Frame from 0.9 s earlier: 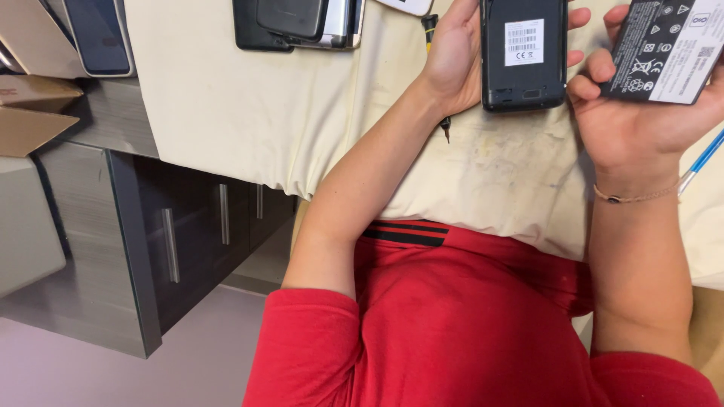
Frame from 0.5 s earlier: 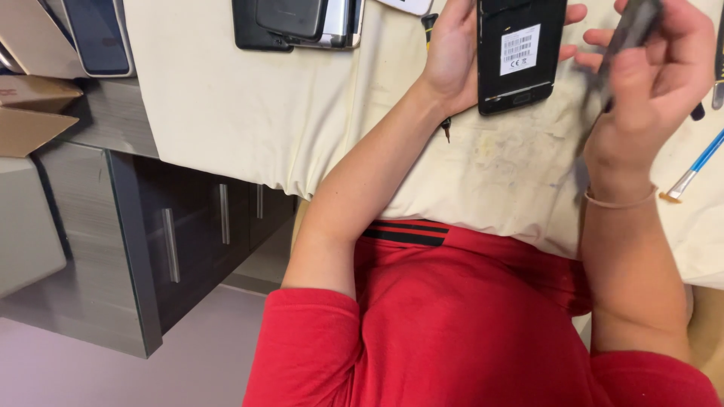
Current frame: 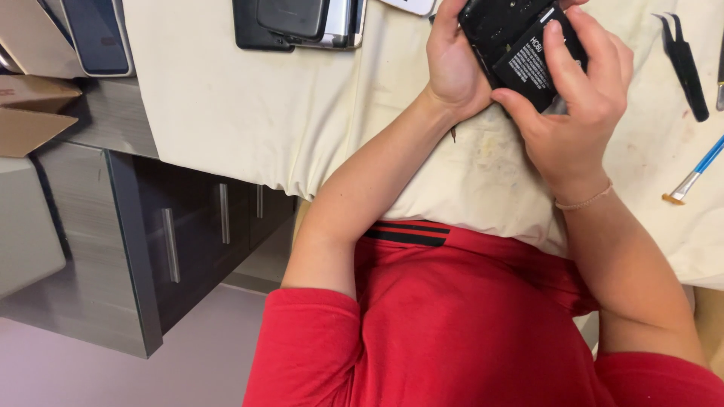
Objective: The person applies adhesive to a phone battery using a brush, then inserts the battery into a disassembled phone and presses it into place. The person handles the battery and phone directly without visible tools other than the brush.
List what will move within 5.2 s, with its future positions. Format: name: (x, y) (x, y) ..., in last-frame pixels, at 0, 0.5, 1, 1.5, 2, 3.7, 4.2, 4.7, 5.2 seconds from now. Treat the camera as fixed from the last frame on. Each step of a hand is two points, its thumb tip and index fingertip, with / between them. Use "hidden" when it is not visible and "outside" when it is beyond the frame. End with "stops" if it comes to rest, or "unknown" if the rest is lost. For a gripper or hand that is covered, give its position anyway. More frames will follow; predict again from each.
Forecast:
black phone with open back: (518, 36) (520, 41) (514, 38) (533, 28) (584, 32) (615, 15) (614, 24) (607, 27) (554, 18)
black Motorola battery: (541, 61) (538, 63) (529, 56) (560, 36) (598, 44) (614, 32) (613, 41) (604, 44) (570, 12)
left hand: outside (474, 0)/(512, 3) outside outside (565, 29)/(552, 1) (582, 36)/outside (590, 36)/(592, 8) (590, 41)/(591, 12) (552, 23)/(546, 21)
right hand: (490, 84)/(549, 26) (499, 72)/(541, 28) (494, 67)/(527, 18) (582, 39)/outside (645, 51)/outside unknown

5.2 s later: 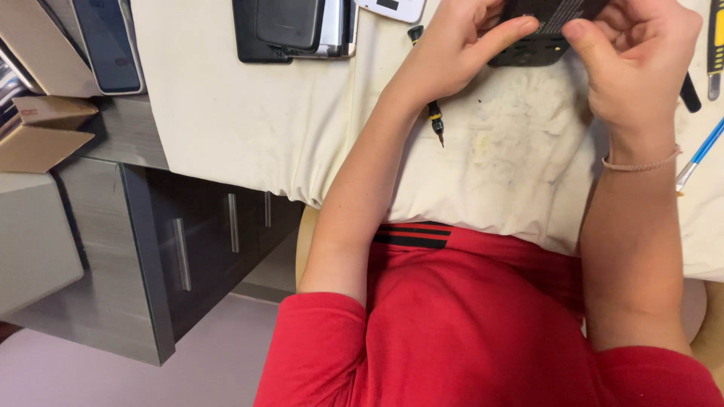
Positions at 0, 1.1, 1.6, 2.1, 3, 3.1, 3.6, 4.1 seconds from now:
black phone with open back: (540, 18) (525, 44) (522, 48) (531, 46) outside outside outside outside
black Motorola battery: (554, 11) (524, 24) (524, 31) (525, 36) (564, 9) (558, 23) (537, 13) (541, 18)
left hand: (534, 22)/(529, 21) (510, 50)/outside (507, 54)/outside (520, 45)/outside (534, 9)/outside (533, 20)/outside (521, 10)/(496, 15) (568, 67)/outside
right hand: (568, 14)/(593, 28) (546, 39)/(560, 42) (488, 124)/(572, 77) (533, 121)/(591, 59) outside outside outside outside

